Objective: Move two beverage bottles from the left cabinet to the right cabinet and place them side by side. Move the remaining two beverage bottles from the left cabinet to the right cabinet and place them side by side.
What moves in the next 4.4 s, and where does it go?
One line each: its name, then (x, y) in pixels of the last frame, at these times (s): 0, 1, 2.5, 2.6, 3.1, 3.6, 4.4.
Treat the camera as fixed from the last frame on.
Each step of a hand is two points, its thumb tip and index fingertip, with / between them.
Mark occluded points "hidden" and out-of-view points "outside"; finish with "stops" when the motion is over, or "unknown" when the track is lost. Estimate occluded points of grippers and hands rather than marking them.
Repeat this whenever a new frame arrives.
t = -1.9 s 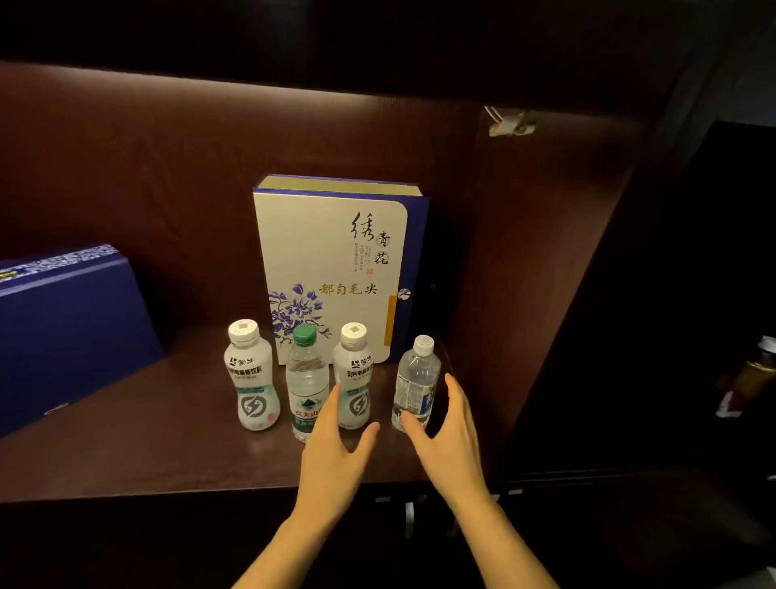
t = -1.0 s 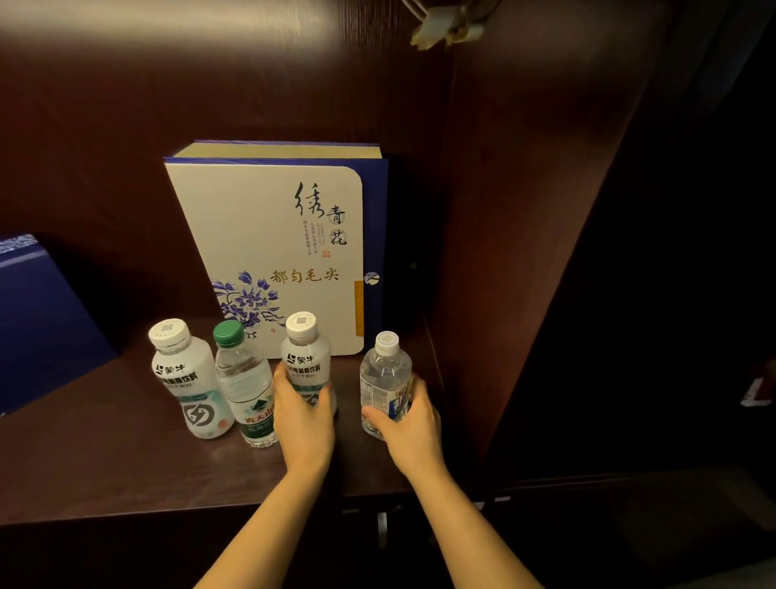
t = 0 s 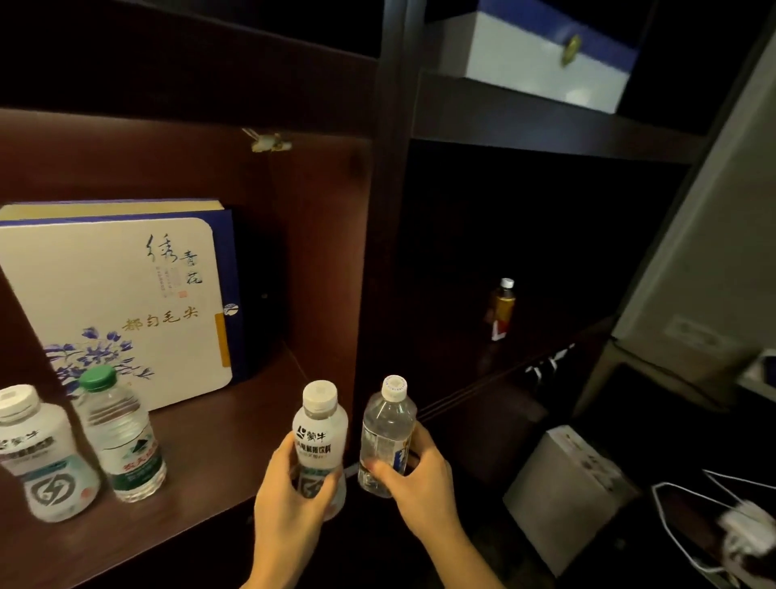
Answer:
white Mengniu drink bottle: (320, 449) (458, 338) (439, 321) stops
clear bottle with white cap: (387, 436) (522, 342) (469, 317) stops
left hand: (342, 475)/(307, 426) (474, 352)/(439, 327) (450, 335)/(429, 311) (454, 336)/(425, 314) (479, 334)/(447, 310) (364, 384)/(339, 358) (56, 481)/outside
right hand: (364, 463)/(393, 414) (511, 356)/(523, 334) (467, 334)/(469, 311) (469, 334)/(474, 309) (505, 326)/(516, 300) (435, 378)/(453, 323) (121, 469)/(158, 395)

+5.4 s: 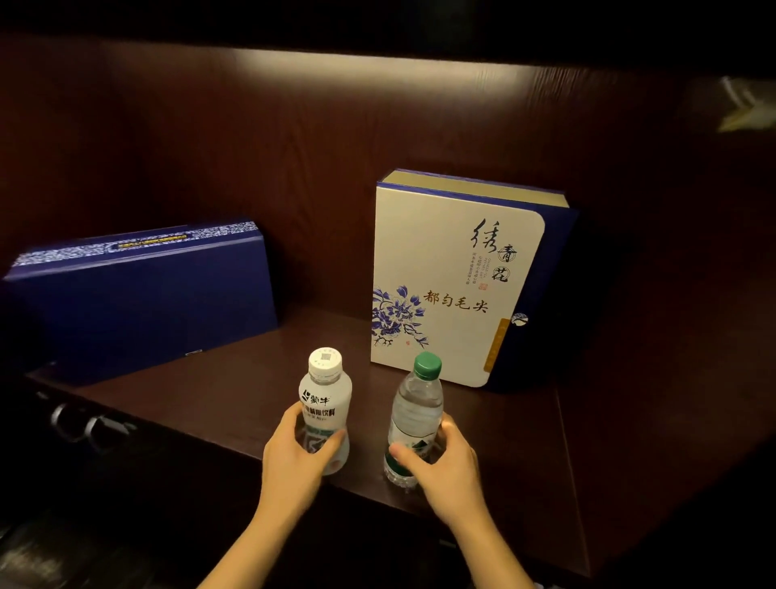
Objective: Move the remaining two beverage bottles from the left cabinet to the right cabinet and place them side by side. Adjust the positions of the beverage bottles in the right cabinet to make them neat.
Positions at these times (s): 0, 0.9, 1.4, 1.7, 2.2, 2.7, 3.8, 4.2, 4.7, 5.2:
white Mengniu drink bottle: (324, 409) outside outside outside (734, 478) (723, 469) (754, 500) (754, 500) hidden hidden
green-capped water bottle: (413, 420) outside outside outside outside outside outside stops
left hand: (343, 435)/(320, 401) outside/(651, 584) outside outside (739, 508)/(679, 461) (721, 499)/(668, 454) outside outside/(662, 567) (403, 489)/(381, 452) (372, 397)/(357, 370)
right hand: (392, 451)/(416, 411) outside outside outside outside (767, 522)/outside outside outside (512, 552)/(563, 488) (496, 431)/(531, 399)

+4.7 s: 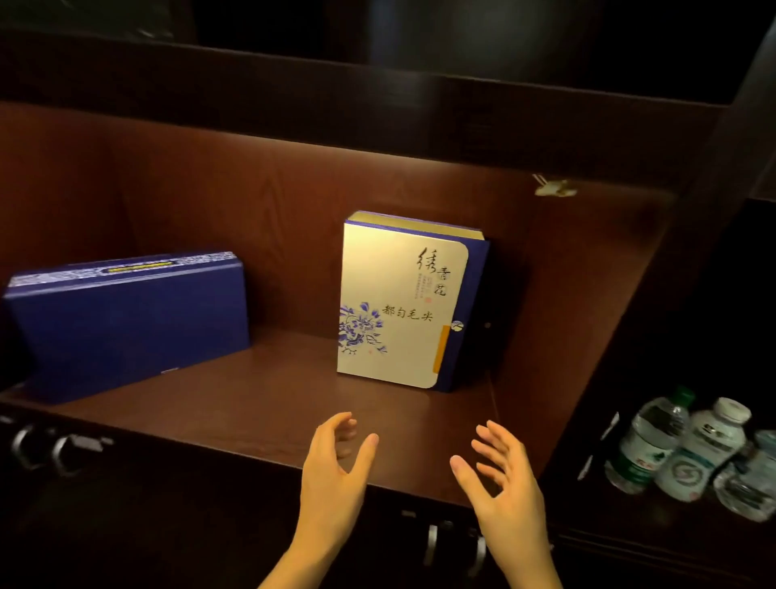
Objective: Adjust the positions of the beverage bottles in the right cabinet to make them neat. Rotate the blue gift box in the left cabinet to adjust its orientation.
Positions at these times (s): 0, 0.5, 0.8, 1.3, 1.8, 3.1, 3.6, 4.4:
white floral tea gift box: (409, 302) (409, 302) (409, 302) (405, 297) (406, 302) (412, 347) (416, 363) (416, 363)
left hand: (374, 437)/(355, 414) (345, 384)/(331, 366) (347, 349)/(329, 337) (369, 324)/(352, 314) (365, 325)/(357, 320) (354, 369)/(344, 359) (341, 375)/(312, 352) (65, 406)/(34, 384)
right hand: (450, 466)/(483, 422) (440, 401)/(465, 378) (437, 373)/(464, 355) (429, 348)/(454, 337) (436, 344)/(449, 336) (443, 398)/(459, 395) (450, 397)/(495, 378) (226, 390)/(276, 333)

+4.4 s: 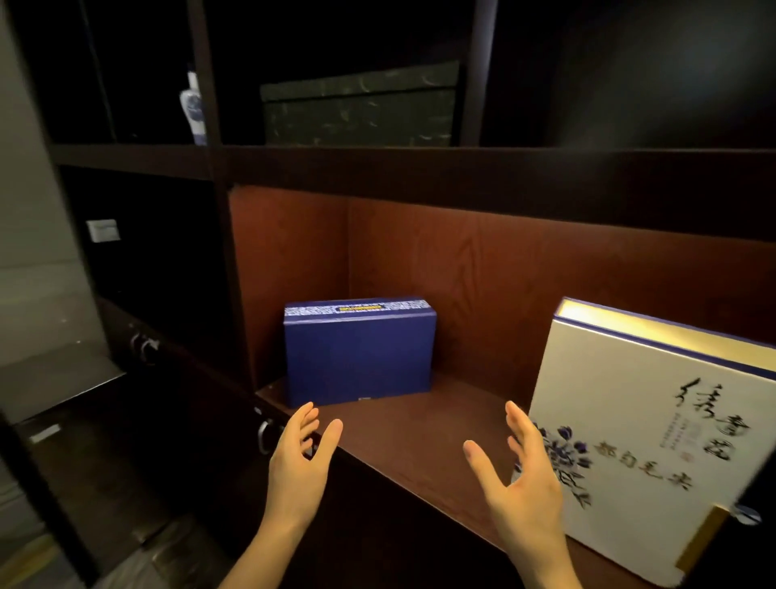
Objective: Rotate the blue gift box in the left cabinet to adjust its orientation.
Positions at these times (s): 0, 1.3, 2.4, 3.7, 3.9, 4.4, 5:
blue gift box: (360, 352) (360, 365) (360, 377) (362, 376) (369, 382) (418, 393) (424, 406)
left hand: (337, 425)/(311, 399) (308, 322)/(292, 322) (339, 375)/(306, 362) (291, 335)/(299, 355) (308, 347)/(313, 355) (387, 388)/(386, 380) (357, 321)/(351, 325)
right hand: (466, 448)/(507, 399) (408, 327)/(434, 316) (411, 314)/(431, 309) (327, 390)/(355, 357) (357, 403)/(372, 368) (455, 409)/(458, 395) (394, 414)/(451, 392)

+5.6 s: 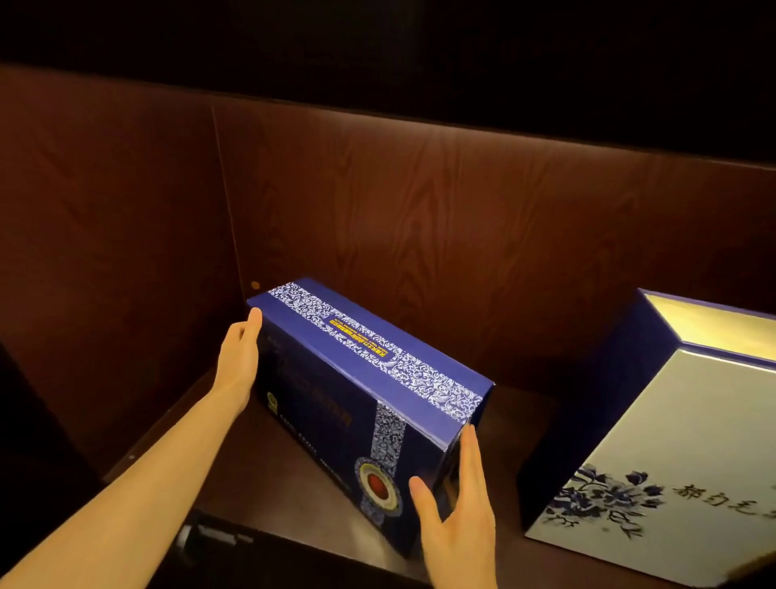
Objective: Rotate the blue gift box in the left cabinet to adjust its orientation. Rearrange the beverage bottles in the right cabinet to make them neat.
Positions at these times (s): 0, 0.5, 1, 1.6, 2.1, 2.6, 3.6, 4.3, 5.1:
blue gift box: (361, 407) (306, 391) (289, 382) (296, 380) (294, 377) (291, 379) (359, 412) hidden hidden
left hand: (254, 310)/(265, 319) (189, 360)/(177, 361) (170, 398)/(138, 391) (179, 373)/(160, 357) (188, 365)/(172, 344) (188, 368)/(158, 345) (596, 536)/(585, 476) outside outside
right hand: (408, 484)/(464, 427) (404, 415)/(419, 379) (391, 373)/(399, 344) (388, 399)/(404, 364) (380, 407)/(402, 372) (382, 408)/(411, 370) outside unknown

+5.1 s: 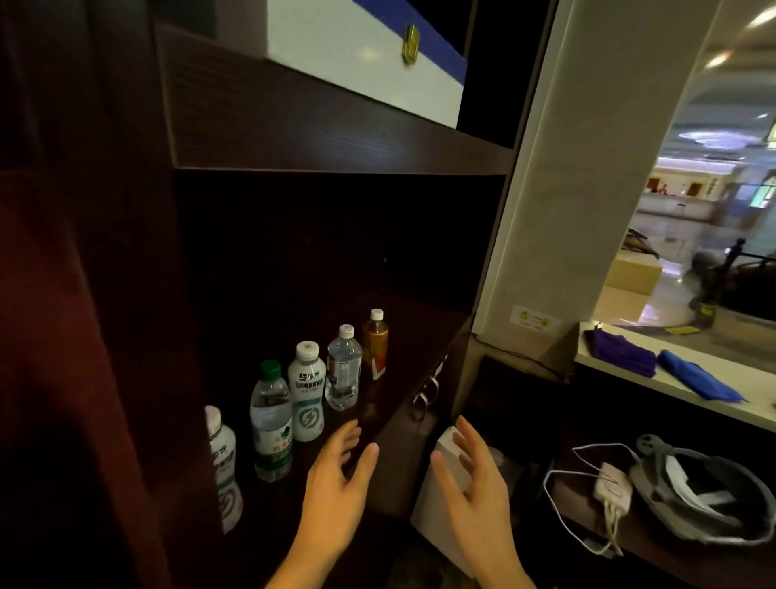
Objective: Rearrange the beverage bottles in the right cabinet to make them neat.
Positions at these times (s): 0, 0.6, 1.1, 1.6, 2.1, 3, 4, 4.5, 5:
left hand: (373, 442)/(357, 417) (378, 386)/(336, 367) (360, 383)/(330, 363) (362, 378)/(334, 364) (365, 374)/(331, 363) (366, 389)/(330, 376) (364, 382)/(326, 373) (357, 408)/(335, 401) (309, 449)/(266, 449)
right hand: (434, 453)/(460, 414) (412, 365)/(421, 344) (385, 361)/(394, 337) (370, 363)/(374, 341) (378, 362)/(376, 342) (384, 358)/(377, 339) (384, 354)/(372, 338) (399, 350)/(397, 326) (357, 396)/(345, 370)

